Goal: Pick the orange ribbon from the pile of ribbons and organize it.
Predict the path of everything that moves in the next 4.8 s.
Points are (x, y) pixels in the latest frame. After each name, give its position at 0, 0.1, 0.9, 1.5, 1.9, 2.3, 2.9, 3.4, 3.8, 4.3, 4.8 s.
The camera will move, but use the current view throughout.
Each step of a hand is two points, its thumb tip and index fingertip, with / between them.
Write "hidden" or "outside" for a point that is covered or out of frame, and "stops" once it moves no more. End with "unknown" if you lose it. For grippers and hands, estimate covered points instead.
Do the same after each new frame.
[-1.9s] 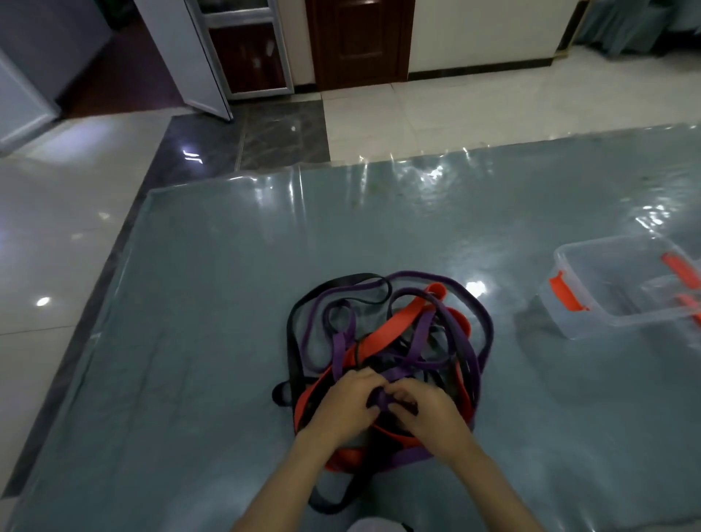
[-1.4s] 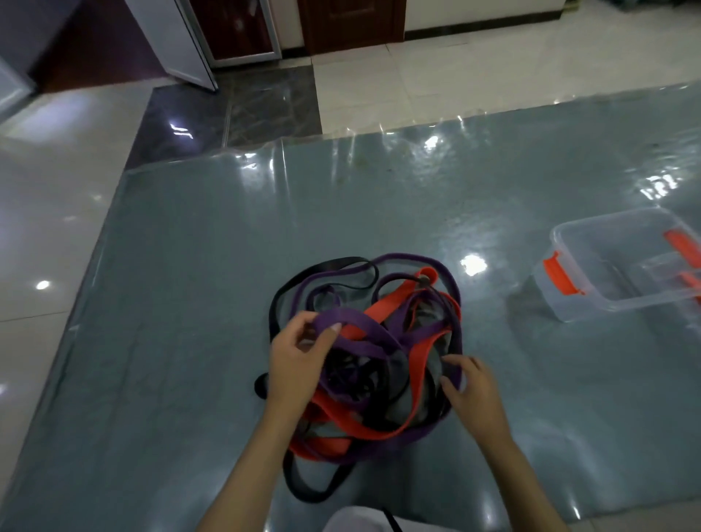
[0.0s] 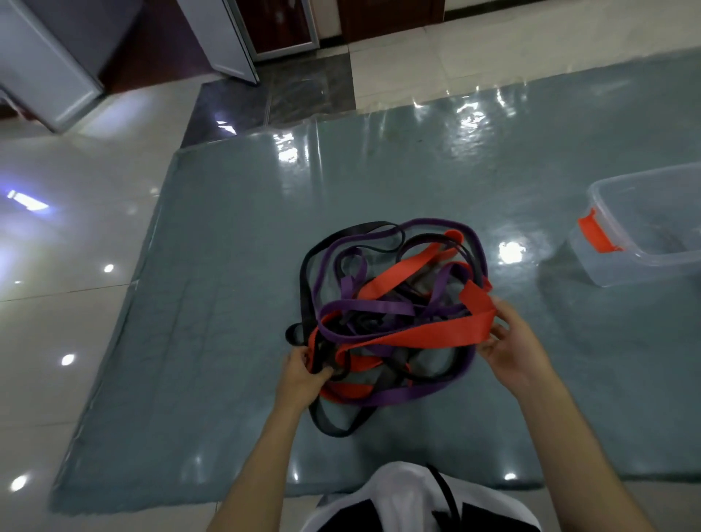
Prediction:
orange ribbon: (422, 336) (421, 339) (410, 328) (381, 352) (373, 350) (378, 325) (383, 352) (370, 360) (371, 362) (369, 358) (382, 357)
purple ribbon: (378, 309) (378, 309) (378, 309) (378, 309) (378, 309) (378, 309) (378, 309) (378, 309) (378, 309) (380, 318) (389, 326)
black ribbon: (356, 335) (351, 335) (328, 321) stops
left hand: (330, 368)/(315, 355) (315, 361)/(308, 355) (317, 297)/(302, 278) (319, 372)/(311, 372) (297, 345)/(292, 343) (278, 293)/(261, 288) (276, 300)/(266, 293) (316, 352)/(313, 355) (321, 380)/(311, 371) (313, 353)/(301, 352) (315, 342)/(305, 344)
right hand: (486, 299)/(480, 304) (484, 302)/(482, 306) (477, 296)/(476, 283) (411, 369)/(399, 307) (408, 365)/(409, 357) (432, 328)/(429, 325) (451, 337)/(443, 326) (419, 362)/(409, 346) (422, 363)/(411, 352) (408, 395)/(395, 375) (450, 388)/(433, 361)

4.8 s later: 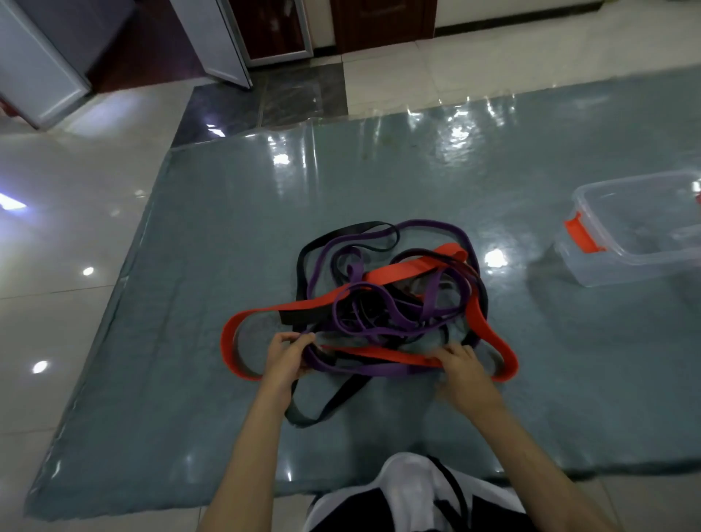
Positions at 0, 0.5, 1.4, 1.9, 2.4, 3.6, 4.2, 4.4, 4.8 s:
orange ribbon: (378, 353) (387, 352) (383, 277) (383, 277) (405, 338) (380, 279) (380, 279) (376, 282) (376, 276)
purple ribbon: (389, 318) (390, 320) (385, 336) (377, 333) (378, 329) (378, 334) (365, 278) (369, 287) (369, 288)
black ribbon: (329, 317) (329, 317) (351, 330) (345, 329) (345, 331) (345, 374) (361, 320) (366, 318) (371, 313)
left hand: (313, 336)/(303, 338) (332, 350)/(322, 356) (308, 318)/(309, 317) (300, 316)/(305, 313) (301, 338)/(298, 310) (303, 313)/(306, 316) (345, 335)/(345, 332) (391, 362)/(384, 346) (394, 374)/(396, 368)
right hand: (445, 382)/(428, 356) (455, 330)/(456, 324) (439, 366)/(446, 346) (434, 384)/(430, 357) (432, 379)/(428, 370) (433, 350)/(436, 343) (415, 297)/(425, 290) (405, 307)/(405, 300) (418, 303)/(417, 288)

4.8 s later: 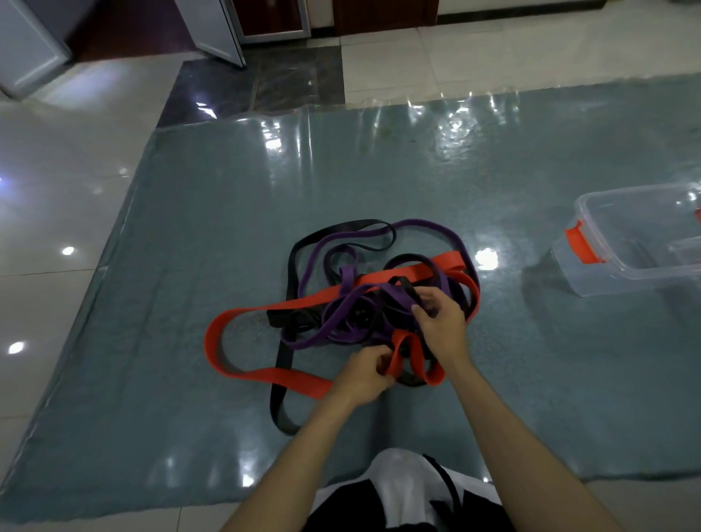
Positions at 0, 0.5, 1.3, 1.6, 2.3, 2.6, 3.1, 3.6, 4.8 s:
orange ribbon: (372, 280) (382, 375) (377, 356) (366, 300) (373, 287) (377, 290) (370, 290) (374, 286) (379, 296)
purple ribbon: (367, 298) (387, 326) (387, 326) (387, 326) (393, 293) (397, 297) (383, 306) (386, 315) (372, 330)
left hand: (387, 382)/(389, 375) (368, 364)/(382, 365) (351, 372)/(360, 360) (324, 318)/(328, 306) (349, 287)/(349, 282) (357, 288)/(352, 274) (352, 305)/(337, 279) (344, 334)/(343, 314) (310, 347)/(299, 317)
right hand: (414, 309)/(413, 294) (384, 369)/(390, 380) (482, 324)/(480, 323) (451, 314)/(440, 331) (465, 282)/(459, 268) (453, 286)/(455, 250) (462, 258)/(452, 217) (479, 226)/(492, 167) (399, 310)/(391, 302)

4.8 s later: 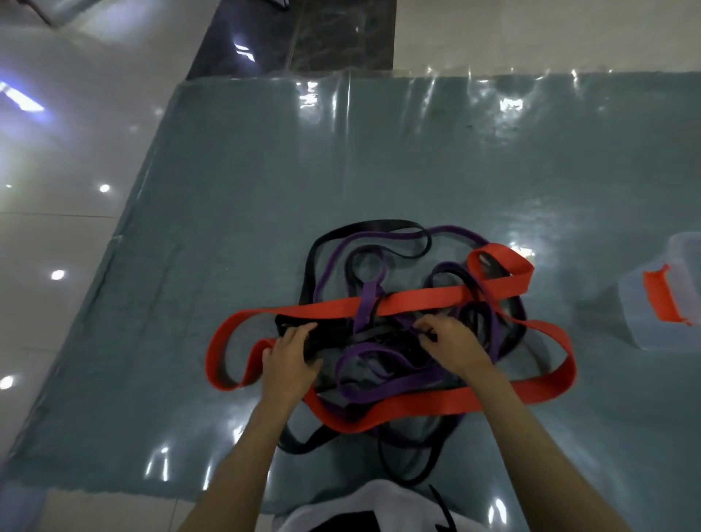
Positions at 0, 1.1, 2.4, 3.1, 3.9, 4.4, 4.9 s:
orange ribbon: (400, 302) (400, 302) (400, 302) (399, 328) (420, 421) outside outside
purple ribbon: (389, 353) (398, 349) (404, 371) (431, 369) (443, 373) stops
black ribbon: (350, 340) (387, 339) (378, 364) (383, 365) (404, 413) (417, 437) (399, 393)
left hand: (320, 362)/(312, 326) (380, 313)/(381, 308) (361, 318)/(356, 312) (407, 421)/(410, 399) (373, 375)/(368, 385) (386, 445)/(413, 424) (433, 504)/(441, 490)
right hand: (423, 337)/(415, 324) (454, 330)/(444, 321) (511, 273)/(508, 263) (500, 378)/(495, 369) (469, 435)/(480, 450) (533, 441)/(523, 463) (453, 465)/(452, 475)

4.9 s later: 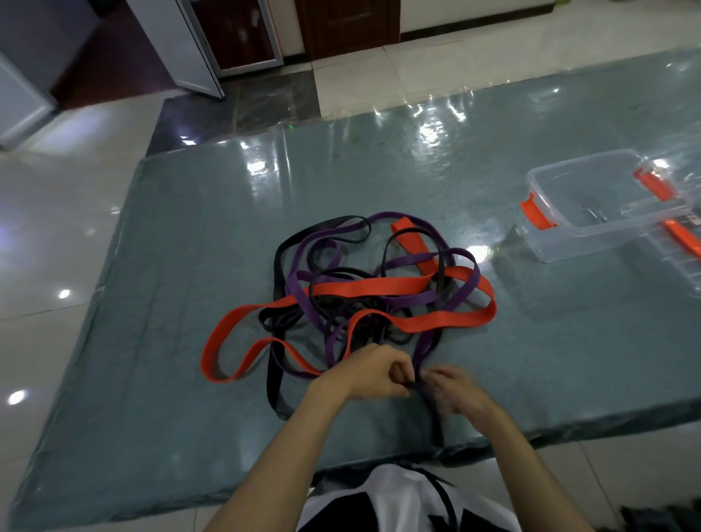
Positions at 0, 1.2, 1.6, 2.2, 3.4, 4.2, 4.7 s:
purple ribbon: (394, 301) (394, 301) (394, 301) (381, 302) (377, 291) (374, 285) (377, 301)
black ribbon: (367, 335) (354, 347) (355, 328) (355, 328) (350, 321) stops
left hand: (406, 394)/(410, 383) (335, 358)/(327, 354) (355, 401)/(360, 390) (326, 310)/(296, 309) (312, 245)/(321, 275) (272, 238)/(280, 227) (309, 277)/(313, 288)
right hand: (421, 375)/(422, 382) (447, 354)/(453, 339) (424, 330)/(422, 308) (431, 302)/(426, 291) (434, 242)/(424, 264) (473, 243)/(467, 233) (412, 274)/(422, 299)

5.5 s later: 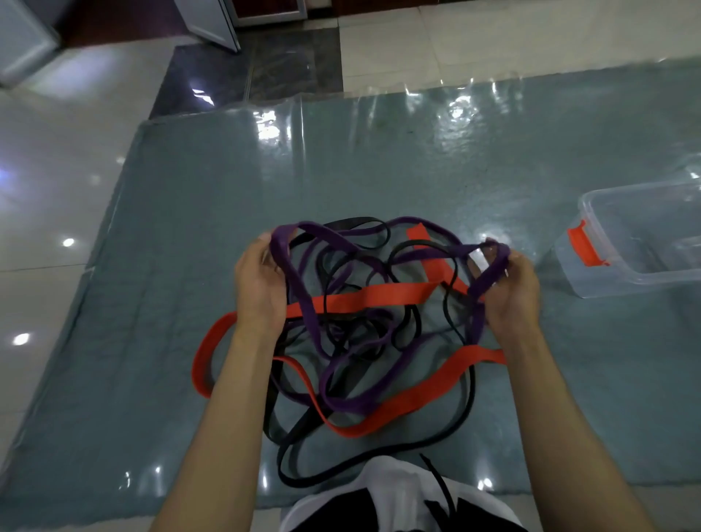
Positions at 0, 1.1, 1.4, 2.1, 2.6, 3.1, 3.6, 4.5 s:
orange ribbon: (370, 296) (370, 296) (370, 296) (370, 296) (370, 296) (370, 296) (375, 306) (428, 312)
purple ribbon: (386, 327) (379, 347) (382, 340) (382, 332) (374, 341) (379, 277) (375, 293) (380, 309)
black ribbon: (350, 335) (351, 336) (351, 336) (352, 331) (356, 319) (366, 335) (367, 344) (383, 349)
left hand: (272, 235)/(281, 242) (235, 284)/(236, 282) (314, 303)/(316, 296) (323, 312)/(324, 290) (321, 307)/(304, 282) (317, 323)/(316, 315) (340, 342)/(347, 320) (366, 340)/(386, 300)
right hand: (499, 254)/(496, 251) (464, 311)/(476, 290) (445, 294)/(442, 285) (384, 287)/(393, 288) (412, 248)/(413, 235) (438, 349)/(429, 345) (484, 319)/(499, 293) (432, 238)/(421, 249)

